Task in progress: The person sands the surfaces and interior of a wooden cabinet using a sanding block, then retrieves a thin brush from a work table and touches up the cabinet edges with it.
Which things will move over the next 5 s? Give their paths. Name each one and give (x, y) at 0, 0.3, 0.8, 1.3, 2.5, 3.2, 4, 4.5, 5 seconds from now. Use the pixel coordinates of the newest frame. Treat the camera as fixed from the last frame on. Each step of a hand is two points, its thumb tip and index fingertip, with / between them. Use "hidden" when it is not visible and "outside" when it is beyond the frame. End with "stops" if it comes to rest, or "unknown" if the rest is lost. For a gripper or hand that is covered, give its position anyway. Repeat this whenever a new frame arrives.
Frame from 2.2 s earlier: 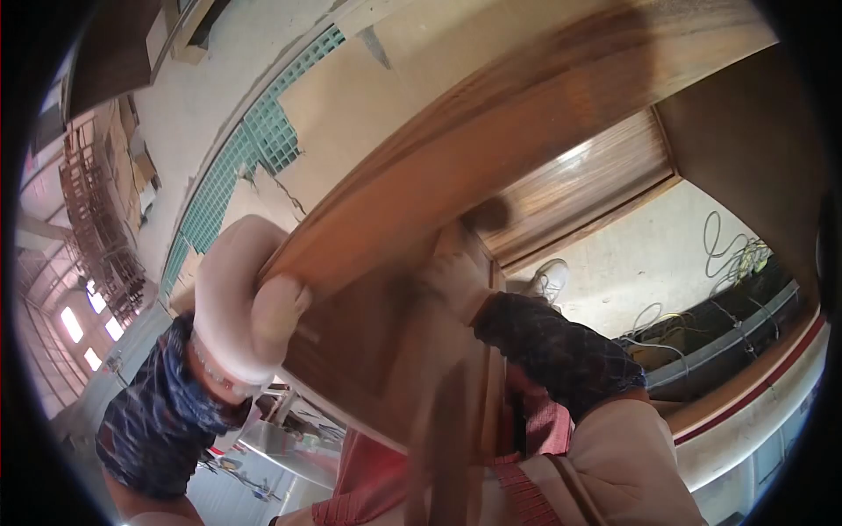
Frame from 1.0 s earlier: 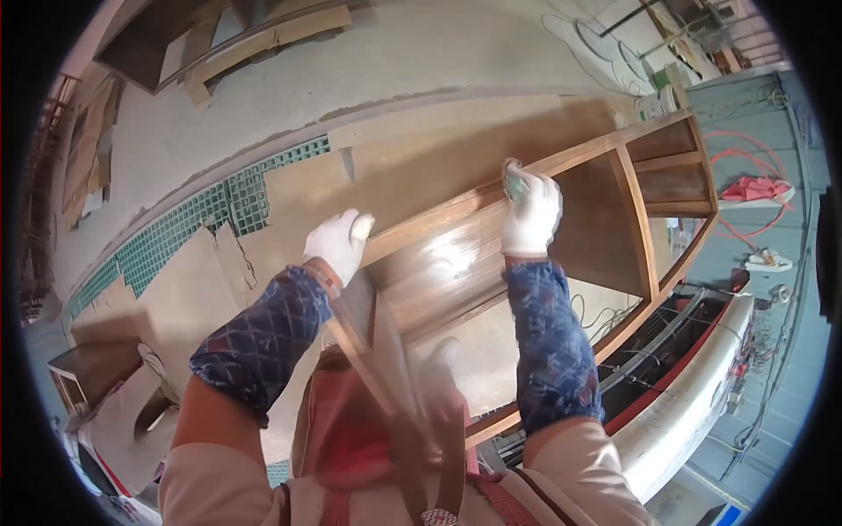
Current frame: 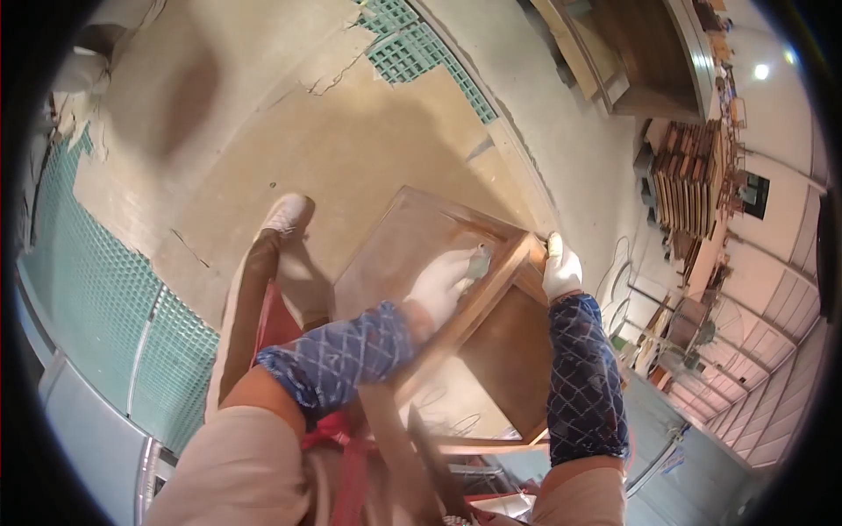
folded sandpaper piece: (479, 263) (497, 244) (526, 262) (478, 256) hidden (381, 406) (344, 323) (368, 339) (409, 364)
left hand: (474, 274)/(481, 257) (485, 268)/(497, 254) (507, 257)/(522, 244) (474, 258)/(490, 248) (489, 291)/(498, 274) (366, 422)/(374, 407) (341, 330)/(343, 322) (358, 394)/(361, 388) (405, 362)/(409, 358)
right hand: (554, 236)/(556, 236) (559, 233)/(549, 235) (553, 242)/(546, 241) (564, 237)/(551, 241) (560, 229)/(551, 230) (581, 197)/(576, 200) (602, 189)/(583, 183) (584, 183)/(569, 190) (587, 192)/(576, 194)

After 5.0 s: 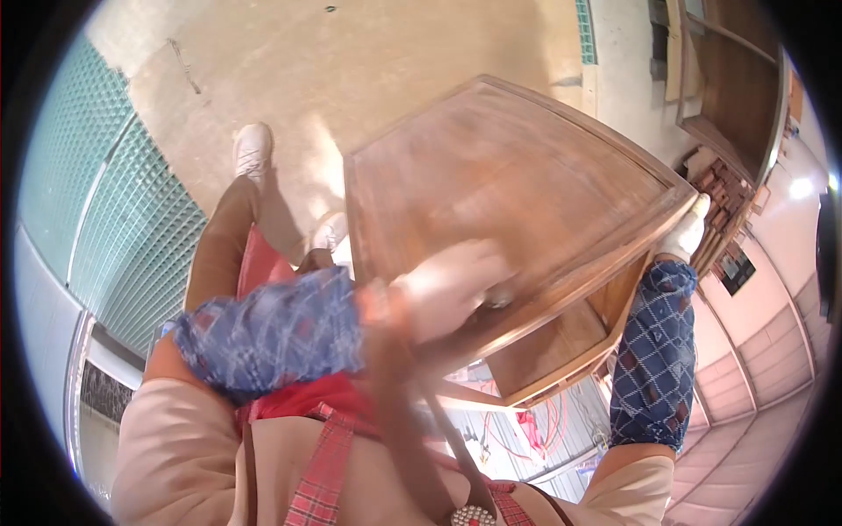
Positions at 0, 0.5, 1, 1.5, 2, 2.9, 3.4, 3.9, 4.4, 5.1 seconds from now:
folded sandpaper piece: (497, 296) (480, 288) (415, 240) (455, 273) (520, 193) (578, 156) (574, 190) (562, 255) (442, 328) (449, 447)
left hand: (495, 292)/(498, 287) (452, 284)/(465, 273) (417, 244)/(418, 237) (443, 287)/(454, 276) (511, 190)/(521, 190) (567, 158)/(573, 149) (540, 274)/(559, 257) (567, 261)/(583, 240) (419, 339)/(442, 315) (450, 455)/(497, 443)
right hand: (704, 198)/(682, 191) (692, 194)/(671, 186) (701, 209)/(677, 193) (697, 214)/(676, 202) (690, 226)/(673, 213) (679, 219)/(661, 210) (676, 205)/(660, 201) (672, 214)/(655, 212) (675, 194)/(665, 188) (439, 436)/(457, 413)

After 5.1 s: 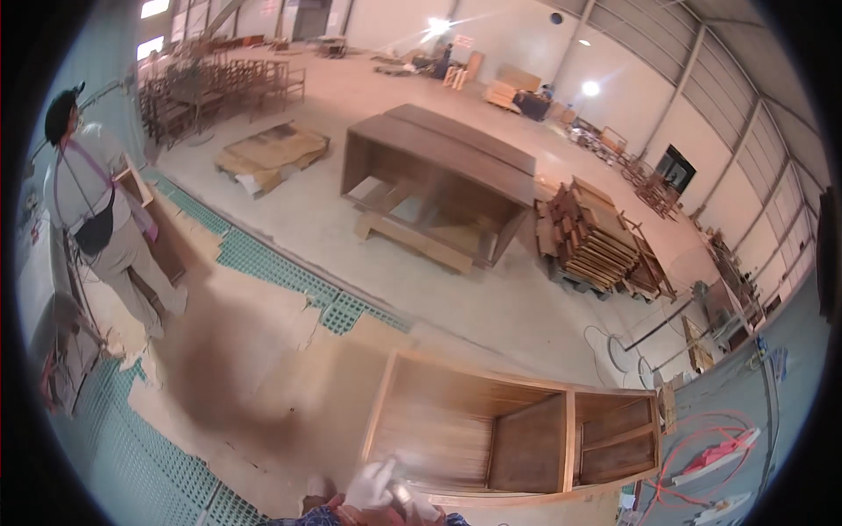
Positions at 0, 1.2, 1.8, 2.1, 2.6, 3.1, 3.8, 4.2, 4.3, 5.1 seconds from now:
folded sandpaper piece: (400, 493) outside outside (664, 516) (682, 494) (683, 485) (684, 475) (673, 439) (665, 437) (638, 404)
left hand: (393, 490)/(393, 465) outside outside (669, 515)/(667, 518) (681, 495)/(680, 492) (683, 514)/(687, 512) (668, 452)/(668, 450) (651, 416)/(648, 413) (647, 409)/(644, 406) (651, 386)/(641, 389)
right hand: (391, 491)/(389, 476) outside outside outside (678, 514)/(678, 512) (704, 495)/(702, 489) (684, 477)/(682, 474) (673, 442)/(674, 438) (664, 441)/(666, 438) (637, 406)/(639, 403)

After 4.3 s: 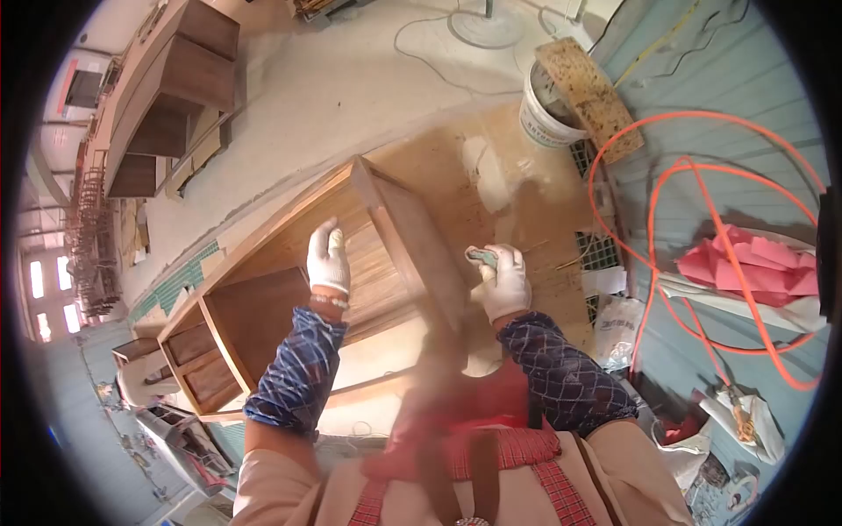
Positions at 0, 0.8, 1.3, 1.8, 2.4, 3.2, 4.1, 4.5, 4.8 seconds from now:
folded sandpaper piece: (480, 256) (364, 194) (367, 184) (361, 190) hidden hidden hidden hidden hidden
left hand: (336, 233)/(335, 222) (353, 147)/(346, 162) (352, 151)/(347, 163) (352, 155)/(347, 165) (372, 156)/(362, 166) (351, 153)/(348, 160) (323, 142)/(324, 150) (316, 130)/(318, 131) (339, 140)/(332, 140)
right hand: (481, 270)/(486, 257) (373, 192)/(371, 185) (377, 189)/(377, 182) (372, 189)/(371, 182) (411, 256)/(406, 247) (400, 238)/(395, 229) (455, 337)/(450, 329) (460, 334)/(458, 327) (465, 353)/(460, 346)

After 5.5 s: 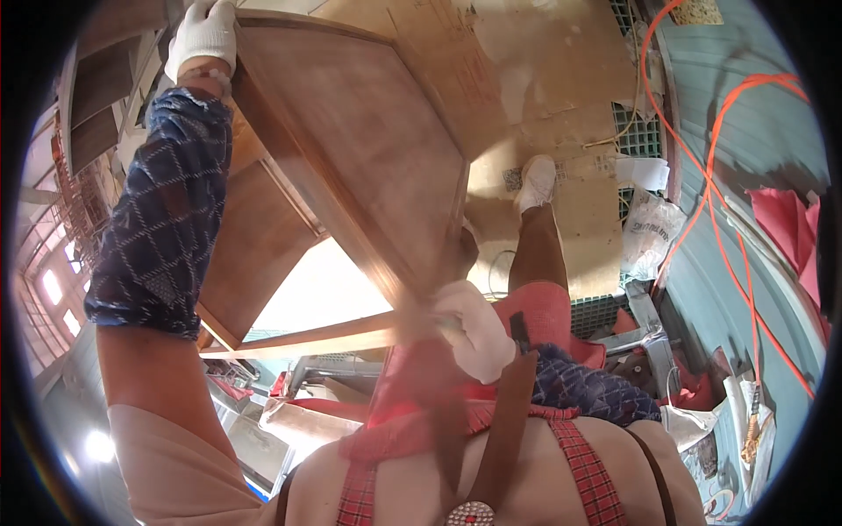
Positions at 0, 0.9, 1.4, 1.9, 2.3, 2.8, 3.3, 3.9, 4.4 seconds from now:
folded sandpaper piece: (445, 322) (344, 186) (293, 111) (383, 42) (268, 49) (326, 59) (381, 75) (383, 129) (447, 157)
left hand: outside/(211, 3) (225, 14)/(228, 9) outside (228, 11)/(239, 5) (244, 14)/(244, 16) (243, 14)/(246, 14) (225, 21)/(237, 18) (192, 35)/(215, 25) unknown
right hand: (432, 320)/(430, 308) (359, 205)/(358, 194) (297, 121)/(294, 109) (377, 48)/(377, 42) (272, 57)/(268, 53) (330, 63)/(326, 60) (377, 85)/(374, 78) (381, 136)/(379, 130) (439, 164)/(441, 158)

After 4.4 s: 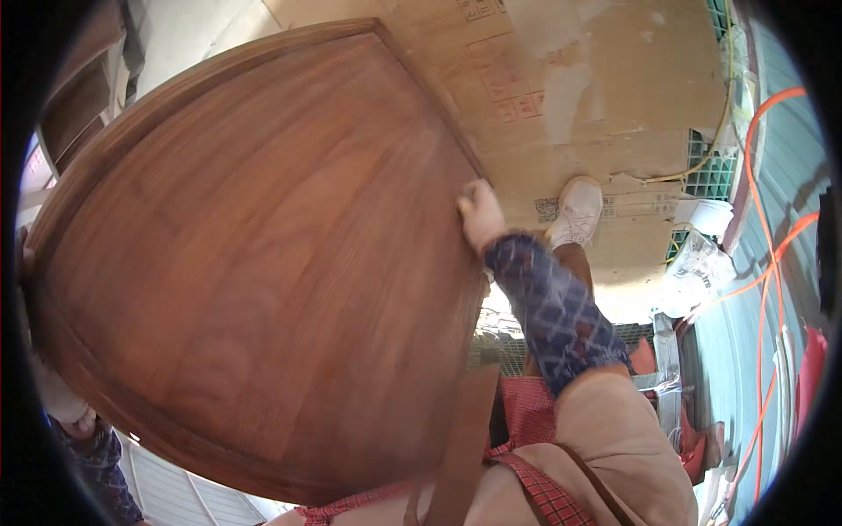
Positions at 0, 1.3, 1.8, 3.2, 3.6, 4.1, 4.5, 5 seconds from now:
folded sandpaper piece: (466, 197) outside hidden hidden hidden hidden hidden hidden
gray square sanding sponge: hidden hidden outside (498, 501) outside outside outside (149, 492)
right hand: (455, 209)/(457, 199) outside outside outside/(407, 515) outside/(393, 514) outside (428, 489)/(422, 464) (250, 400)/(192, 351)

